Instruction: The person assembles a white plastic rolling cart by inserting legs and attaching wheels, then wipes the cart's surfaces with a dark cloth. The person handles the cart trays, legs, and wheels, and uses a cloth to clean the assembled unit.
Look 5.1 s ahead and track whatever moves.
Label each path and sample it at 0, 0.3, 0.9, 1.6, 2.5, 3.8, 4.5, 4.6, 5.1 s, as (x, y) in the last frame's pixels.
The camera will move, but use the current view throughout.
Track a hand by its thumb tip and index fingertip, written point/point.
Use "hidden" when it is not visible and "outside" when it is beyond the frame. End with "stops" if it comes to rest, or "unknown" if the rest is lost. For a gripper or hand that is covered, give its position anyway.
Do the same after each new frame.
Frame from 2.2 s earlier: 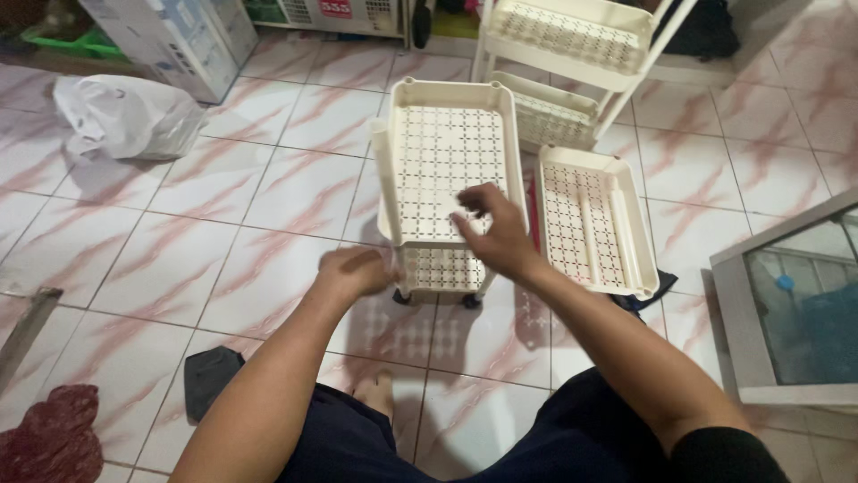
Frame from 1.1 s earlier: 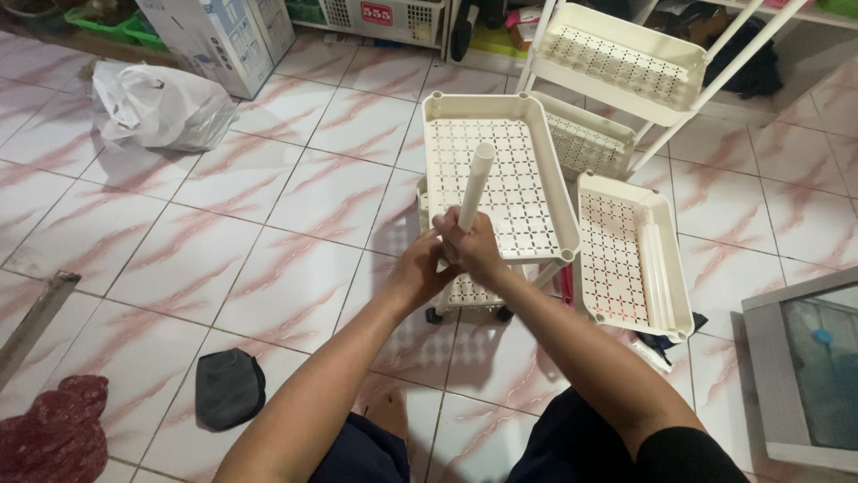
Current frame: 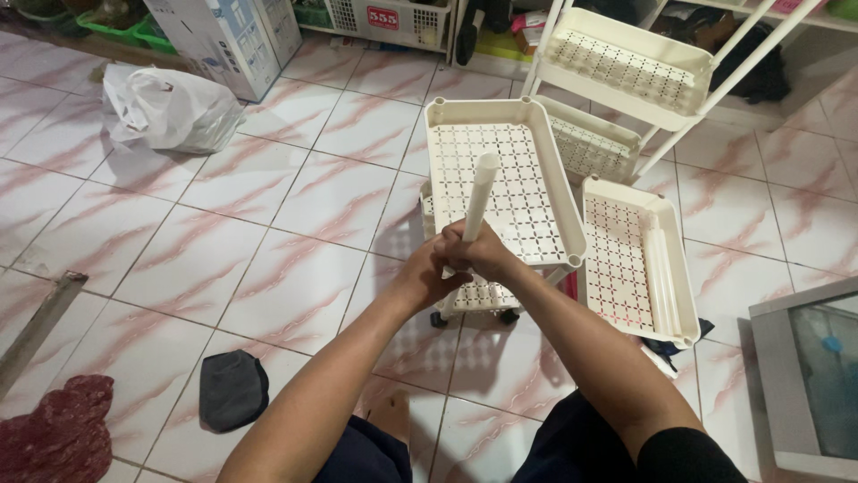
white perforated cart tray: (501, 182) (507, 189) (492, 196) (492, 196) (485, 175) (474, 161) (490, 169) (495, 169) (461, 165)
white wheeled cart base: (480, 295) (483, 298) (476, 298) (476, 298) (470, 283) (481, 283) (480, 274) (482, 277) (473, 266)
white plastic pole: (477, 201) (496, 182) (651, 231) (638, 270) (674, 273) stops
white plastic pole: hidden hidden hidden hidden hidden hidden hidden (427, 169) (391, 218)
left hand: (467, 277)/(472, 254) (468, 279)/(462, 264) (613, 299)/(605, 279) (625, 310)/(615, 315) (546, 266)/(535, 234) (570, 203)/(545, 208) (485, 258)/(473, 247) (505, 260)/(491, 248) (540, 219)/(516, 220)
right hand: (438, 246)/(467, 252) (473, 233)/(483, 232) (624, 263)/(630, 257) (615, 297)/(629, 294) (526, 266)/(526, 250) (552, 222)/(530, 220) (565, 237)/(572, 241) (541, 247)/(542, 250) (516, 240)/(505, 237)

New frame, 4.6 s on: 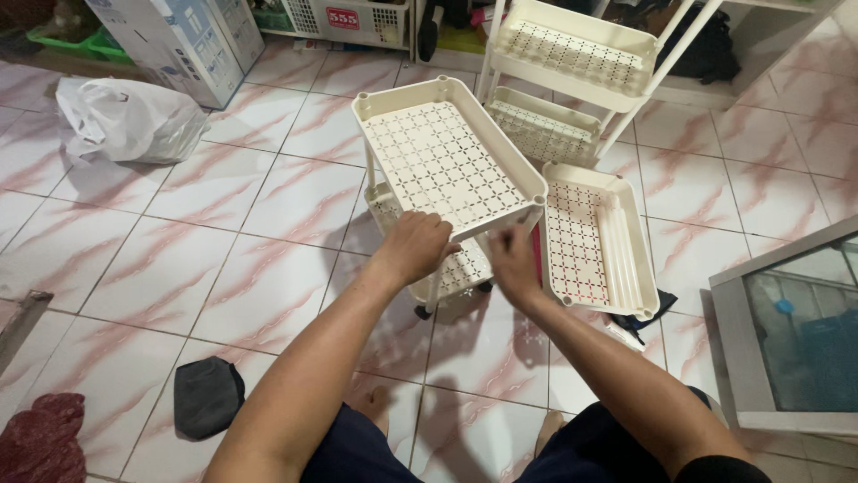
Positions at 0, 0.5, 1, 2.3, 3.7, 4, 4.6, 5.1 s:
white perforated cart tray: (446, 158) (410, 157) (396, 163) (382, 155) (376, 159) (372, 161) (372, 161) (382, 158)
white wheeled cart base: (442, 268) (432, 258) (437, 265) (413, 262) (427, 273) (435, 274) (431, 273) (432, 282)
white plastic pole: (370, 164) (337, 216) (325, 243) (309, 232) (306, 248) (306, 255) (304, 251) (307, 245)
left hand: (457, 249)/(442, 238) (485, 205)/(462, 208) (489, 189)/(468, 195) (470, 183)/(458, 173) (459, 189)/(473, 164) (458, 188)/(476, 156) (461, 191)/(470, 146) (451, 194)/(455, 153)
right hand: (497, 233)/(500, 236) (469, 228)/(459, 226) (480, 214)/(480, 231) (460, 202)/(451, 191) (461, 197)/(464, 188) (462, 193)/(470, 189) (461, 192)/(474, 180) (460, 187)/(469, 184)

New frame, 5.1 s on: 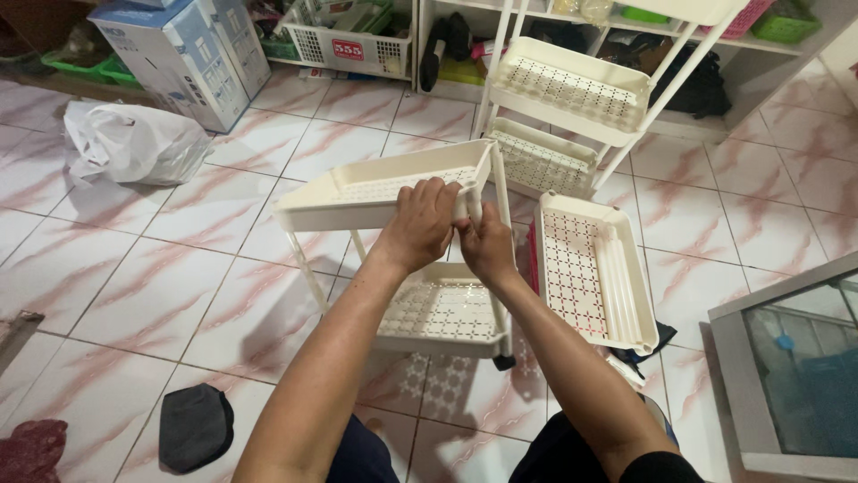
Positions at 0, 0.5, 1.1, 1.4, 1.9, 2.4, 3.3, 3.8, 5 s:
white perforated cart tray: (383, 185) (385, 189) (386, 204) (399, 206) (411, 215) (408, 198) (407, 184) (401, 190) (390, 196)
white wheeled cart base: (432, 309) (406, 288) (399, 288) (421, 288) (411, 326) (444, 306) (454, 305) (448, 305) (443, 309)
white plastic pole: (307, 271) (305, 273) hidden hidden hidden (472, 306) (498, 290) (497, 302) (486, 289)
white plastic pole: (358, 246) hidden hidden hidden hidden hidden (364, 271) (381, 312) (381, 331)
left hand: (451, 223)/(456, 184) (465, 233)/(462, 224) (369, 268)/(370, 259) (408, 264)/(412, 257) (454, 256)/(457, 242) (446, 269)/(463, 243) (475, 214)/(481, 194) (471, 207)/(479, 179) (457, 225)/(472, 189)
right hand: (460, 215)/(469, 212) (482, 208)/(472, 229) (484, 212)/(490, 219) (483, 227)/(510, 212) (429, 348)/(451, 282) (454, 281)/(454, 256) (493, 213)/(473, 226) (474, 219)/(476, 228) (467, 229)/(473, 259)

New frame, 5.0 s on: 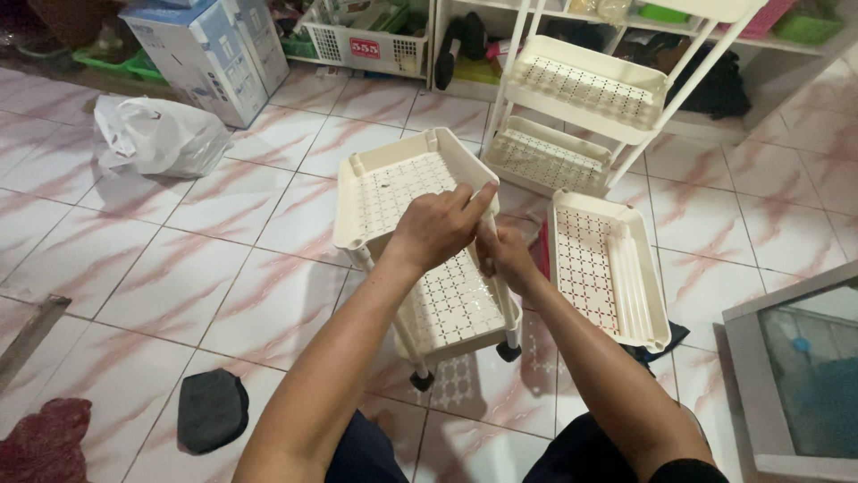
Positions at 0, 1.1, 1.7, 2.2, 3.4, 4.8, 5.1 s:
white perforated cart tray: (409, 188) (443, 169) (432, 162) (433, 147) (336, 291) (602, 192) (642, 236)
white wheeled cart base: (456, 302) (462, 284) (471, 276) (452, 269) (429, 253) stops
white plastic pole: (499, 284) (538, 238) (546, 208) (539, 219) (518, 253) stops
white plastic pole: (395, 319) (449, 294) (484, 292) (471, 287) hidden hidden (403, 306)
left hand: (473, 218)/(489, 183) (463, 231)/(446, 227) (476, 200)/(462, 206) (465, 180)/(449, 189) (417, 342)/(404, 314) (548, 227)/(505, 202) (591, 266)/(587, 245)
right hand: (482, 224)/(487, 254) (455, 255)/(466, 254) (452, 230)/(449, 228) (465, 232)/(458, 261) (392, 298)/(389, 270) (689, 277)/(715, 271) (692, 309)/(687, 319)

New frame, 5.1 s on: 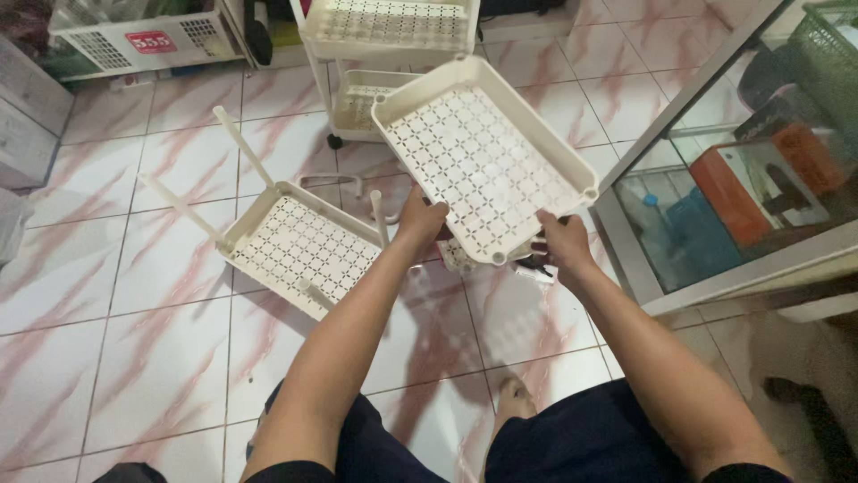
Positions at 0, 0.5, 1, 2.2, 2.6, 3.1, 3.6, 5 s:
white perforated cart tray: (483, 158) (484, 189) (477, 185) stops
white wheeled cart base: (308, 252) (308, 252) (308, 252) (280, 247) (283, 255) (293, 259) (293, 259) (275, 249)
white plastic pole: (379, 217) (379, 217) (379, 217) (318, 185) (412, 155) (447, 183) (439, 209) (506, 176)
left hand: (449, 205)/(440, 185) (444, 211)/(439, 201) (449, 209)/(432, 198) (340, 295)/(325, 271) (346, 301)/(340, 291) (457, 206)/(462, 205) (433, 230)/(434, 230) (311, 314)/(319, 318)
right hand: (541, 211)/(542, 220) (513, 242)/(517, 257) (510, 224)/(522, 259) (322, 144)/(333, 136) (422, 138)/(436, 125) (464, 217)/(473, 214) (456, 241)/(463, 234) (271, 316)/(298, 307)

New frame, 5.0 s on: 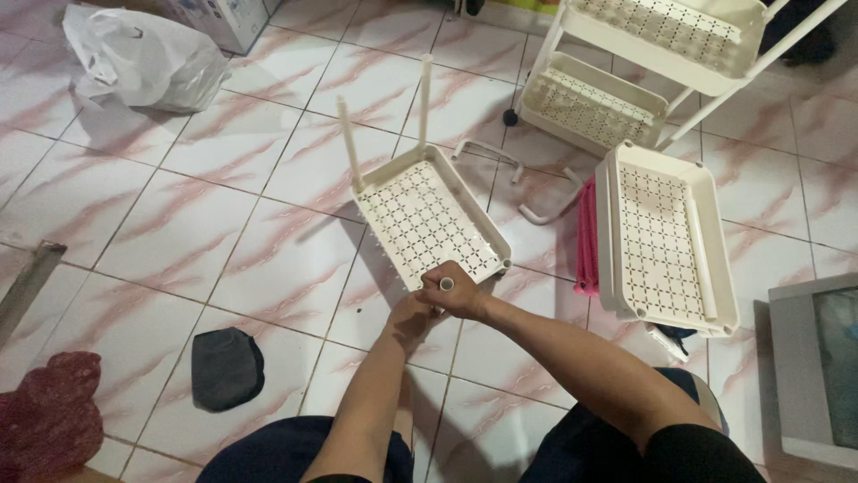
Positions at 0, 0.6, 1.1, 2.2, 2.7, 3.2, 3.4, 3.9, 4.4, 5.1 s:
white wheeled cart base: (429, 221) (415, 226) (421, 227) (432, 234) (432, 234) (432, 234) (432, 234) (432, 234) (432, 234) (452, 220)
white plastic pole: (445, 286) (482, 264) (500, 265) (600, 215) (654, 223) (669, 258) (663, 266) (691, 256) (708, 255) (708, 255)
left hand: (440, 300)/(444, 306) (469, 291)/(467, 295) (491, 286)/(486, 285) (545, 236)/(548, 231) (665, 200)/(652, 188) (679, 248)/(666, 227) (670, 255)/(653, 232) (675, 244)/(664, 228) (413, 255)/(415, 254) (386, 261)/(384, 251)
right hand: (419, 292)/(446, 295) (459, 244)/(478, 265) (494, 258)/(518, 260) (632, 215)/(650, 204) (669, 301)/(683, 293) (663, 309)/(672, 308) (668, 315)/(676, 317) (677, 301)/(691, 307) (519, 289)/(519, 283) (508, 260)/(510, 254)

